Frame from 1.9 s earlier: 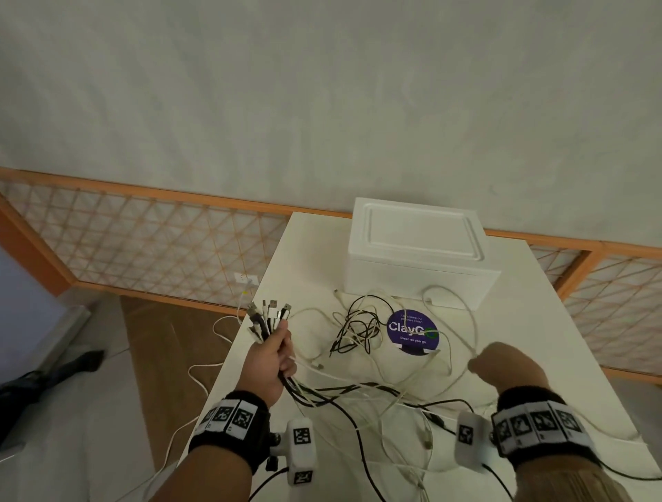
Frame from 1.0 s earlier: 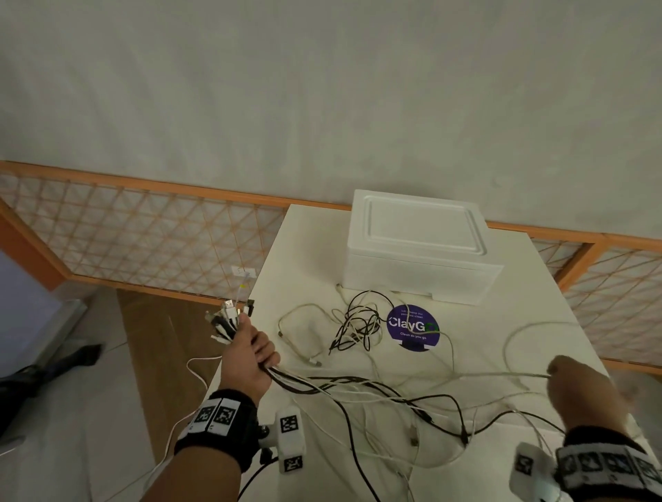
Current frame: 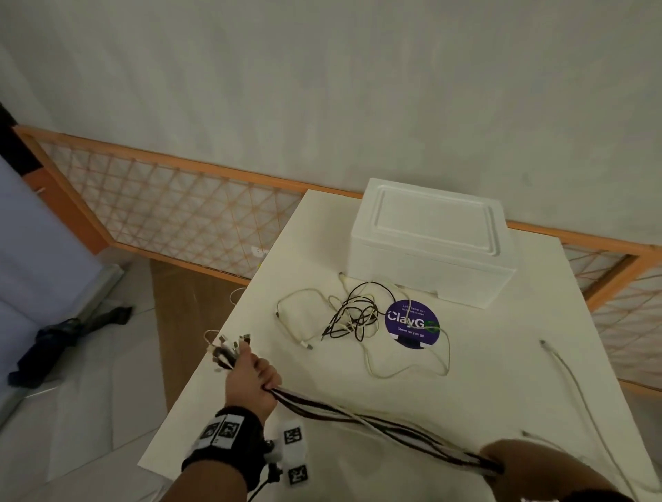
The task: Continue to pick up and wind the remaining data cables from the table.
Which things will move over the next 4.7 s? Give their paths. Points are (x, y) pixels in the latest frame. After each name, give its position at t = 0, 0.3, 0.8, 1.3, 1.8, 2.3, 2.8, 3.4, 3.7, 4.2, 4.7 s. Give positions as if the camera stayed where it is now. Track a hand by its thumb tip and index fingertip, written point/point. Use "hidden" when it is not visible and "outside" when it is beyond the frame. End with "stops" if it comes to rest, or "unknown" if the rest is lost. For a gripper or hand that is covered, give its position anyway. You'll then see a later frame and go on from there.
bundle of black and white data cables: (346, 416) (359, 383) (308, 386) (328, 381) (331, 376) (334, 370) (316, 373) (302, 392) (325, 382) (323, 364) (318, 352)
white data cable: (300, 296) (300, 296) (302, 290) (362, 354) (336, 349) (321, 338) (345, 329) (332, 297) (339, 291) (352, 296) (336, 302)
long thin black cable: (359, 308) (359, 308) (359, 308) (359, 308) (359, 308) (359, 308) (361, 317) (376, 330) (343, 342) (355, 329) (366, 334)
short black cable: (341, 321) (341, 321) (341, 321) (341, 321) (341, 321) (341, 321) (372, 351) (382, 342) (336, 339) (348, 339) (369, 344)
left hand: (245, 342)/(251, 368) (271, 340)/(276, 364) (273, 327)/(287, 343) (338, 323)/(333, 326) (310, 292)/(326, 318) (305, 296)/(342, 305) (261, 293)/(270, 320) (275, 312)/(273, 323) (321, 299)/(330, 310) (305, 277)/(319, 279) (283, 260)/(299, 259)
right hand: (482, 481)/(483, 491) (495, 413)/(493, 381) (307, 355)/(309, 346) (337, 315)/(326, 310) (332, 349)/(316, 324) (324, 343)/(321, 345) (364, 329)/(373, 326) (376, 298)/(373, 296) (337, 312)/(332, 309) (372, 303)/(362, 287) (376, 299)/(369, 305)

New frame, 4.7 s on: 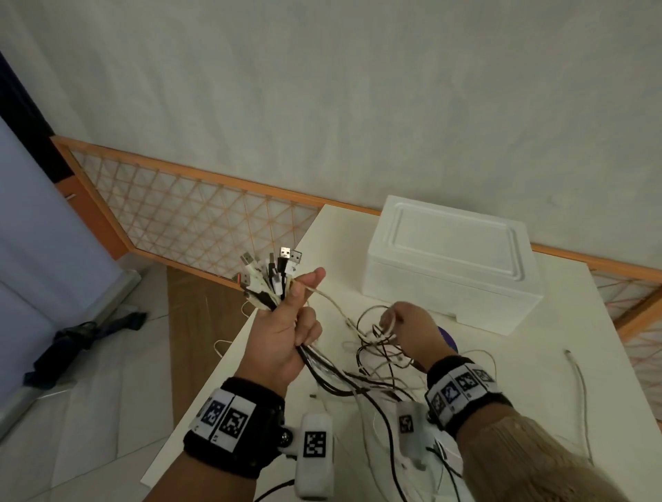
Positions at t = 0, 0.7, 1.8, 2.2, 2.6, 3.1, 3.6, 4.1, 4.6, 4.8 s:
bundle of black and white data cables: (333, 378) (343, 396) (360, 399) (357, 410) (337, 425) (349, 407) (373, 432) (337, 436) (334, 425) (352, 409)
white data cable: (352, 323) (380, 297) (383, 283) (427, 266) (528, 419) hidden hidden hidden hidden hidden
white data cable: (484, 353) (484, 353) (484, 353) (484, 353) (484, 353) (484, 353) (484, 353) (484, 353) (447, 328) (451, 338)
long thin black cable: (381, 357) (382, 325) (385, 337) (370, 351) (370, 351) (370, 351) (370, 351) (370, 351) (348, 353) (369, 371)
short black cable: (383, 367) (377, 333) (384, 354) (377, 350) (377, 350) (377, 350) (377, 350) (377, 350) (340, 326) (364, 366)
left hand: (301, 279)/(317, 278) (334, 314)/(344, 307) (335, 316)/(344, 318) (339, 322)/(346, 334) (310, 342)/(294, 358) (301, 315)/(307, 358) (272, 354)/(270, 384) (295, 363)/(306, 382) (304, 350)/(316, 367) (321, 332)/(338, 338)
right hand: (393, 320)/(385, 327) (391, 272)/(376, 271) (405, 281)/(396, 288) (462, 258)/(456, 259) (618, 346)/(629, 365) (364, 434)/(359, 420) outside (339, 379)/(330, 381) (356, 333)/(354, 338) (357, 334)/(368, 338)

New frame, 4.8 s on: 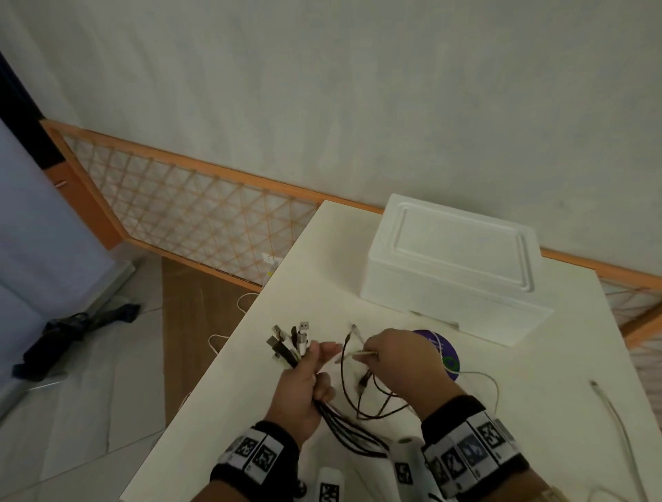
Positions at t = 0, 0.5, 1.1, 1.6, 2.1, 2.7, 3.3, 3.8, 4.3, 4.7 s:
bundle of black and white data cables: (346, 431) (353, 433) (312, 413) (345, 444) (324, 424) (349, 428) (337, 434) (336, 426) (344, 417) (340, 474)
white data cable: (460, 373) (425, 349) (438, 327) (364, 387) (350, 385) (424, 314) (548, 314) (532, 392) hidden hidden
long thin black cable: (366, 398) (376, 416) (440, 408) (379, 407) (394, 421) stops
short black cable: (360, 387) (366, 401) (424, 417) (378, 413) (366, 437) stops
left hand: (315, 344)/(334, 351) (331, 343)/(346, 342) (224, 322)/(230, 341) (369, 357)/(362, 364) (307, 332)/(316, 333) (373, 350)/(374, 346) (336, 361)/(331, 362) (293, 331)/(303, 356) (327, 331)/(327, 379) (257, 387)/(261, 419)
right hand: (354, 349)/(366, 351) (358, 342)/(353, 343) (449, 364)/(450, 372) (372, 347)/(364, 347) (410, 344)/(398, 320) (389, 273)/(387, 286) outside (655, 363)/(642, 365) (341, 456)/(340, 414) outside

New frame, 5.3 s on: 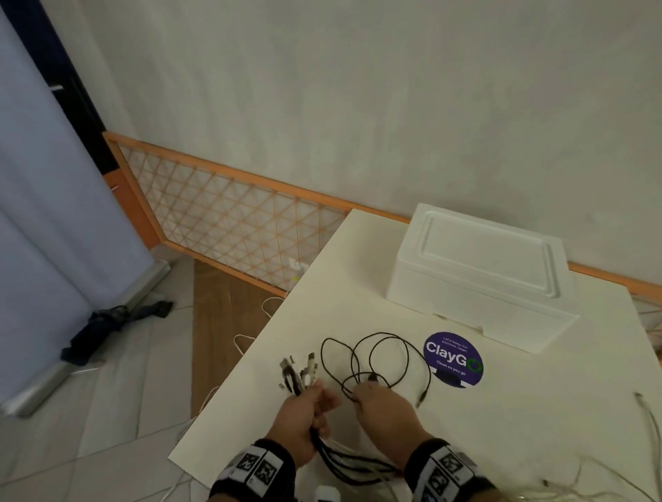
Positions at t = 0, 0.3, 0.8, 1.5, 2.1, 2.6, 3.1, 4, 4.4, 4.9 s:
bundle of black and white data cables: (339, 462) (355, 445) (358, 415) (369, 408) (347, 406) (361, 432) (355, 452) (329, 428) (310, 426) (290, 420)
long thin black cable: (383, 360) (388, 364) (441, 394) (530, 394) (464, 406) (484, 392) (490, 394) (425, 413) (492, 394) (417, 361)
short black cable: (357, 373) (364, 370) (367, 373) (375, 343) (314, 334) (314, 334) (314, 334) (314, 334) (314, 334) (287, 346)
left hand: (321, 384)/(330, 398) (337, 364)/(347, 373) (319, 332)/(328, 337) (340, 329)/(349, 326) (303, 330)/(312, 330) (347, 349)/(352, 362) (349, 387)/(341, 389) (268, 353)/(279, 367) (256, 360)/(263, 375) (259, 349)/(276, 355)
right hand: (356, 398)/(355, 398) (368, 404)/(361, 400) (528, 452)/(534, 462) (421, 356)/(425, 324) (475, 404)/(479, 418) (381, 382)/(380, 385) (394, 383)/(390, 383) (512, 403)/(538, 446) (378, 348)/(372, 341) (302, 335)/(305, 340)

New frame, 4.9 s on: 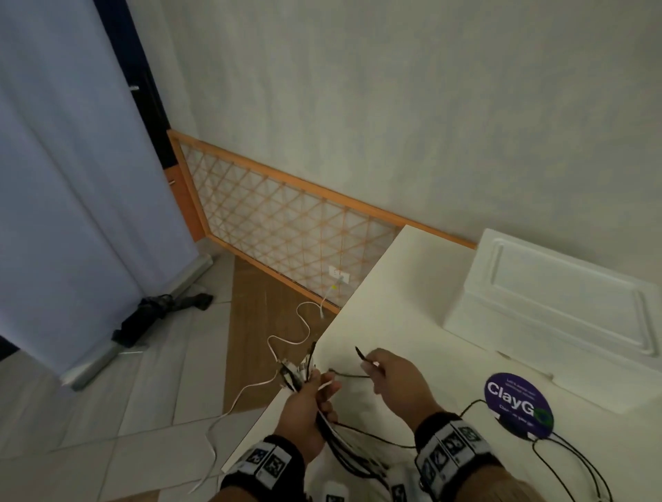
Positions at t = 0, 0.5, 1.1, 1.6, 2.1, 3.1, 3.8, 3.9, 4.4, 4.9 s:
bundle of black and white data cables: (346, 452) (388, 450) (423, 455) (492, 435) (455, 426) (482, 447) (453, 427) (464, 435) (496, 436) (488, 447)
long thin black cable: (496, 414) (580, 455) outside hidden hidden hidden hidden hidden hidden hidden
short black cable: (350, 374) (368, 357) hidden hidden hidden hidden hidden hidden hidden hidden
left hand: (317, 371)/(334, 379) (367, 351)/(378, 378) (319, 314)/(326, 335) (333, 323)/(340, 343) (369, 342)/(375, 368) (336, 327)/(344, 352) (317, 322)/(326, 348) (303, 320)/(312, 346) (318, 328)/(321, 350) (353, 326)/(358, 354)
right hand: (363, 363)/(364, 368) (362, 413)/(365, 396) outside outside (520, 441)/(519, 394) outside outside outside outside outside

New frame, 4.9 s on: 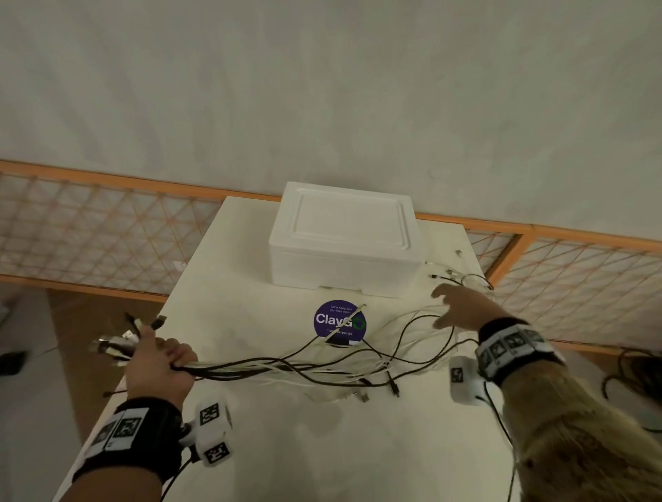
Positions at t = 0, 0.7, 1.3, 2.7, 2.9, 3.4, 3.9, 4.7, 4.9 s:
bundle of black and white data cables: (305, 371) (297, 381) (257, 384) (228, 390) (232, 385) (232, 377) (237, 385) stops
left hand: (146, 322)/(158, 347) (153, 330)/(158, 356) (261, 332)/(260, 342) (250, 349)/(256, 342) (252, 345)/(255, 345) (245, 337)/(247, 335) (238, 318)/(239, 320) (234, 329)/(238, 321) (244, 330)/(247, 323)
right hand: (437, 327)/(437, 299) (430, 326)/(432, 332) (198, 325)/(218, 274) (190, 310)/(198, 295) (188, 314)/(189, 309) (181, 298)/(195, 317) (180, 333)/(189, 320) (187, 343)/(195, 302) (191, 349)/(215, 270)

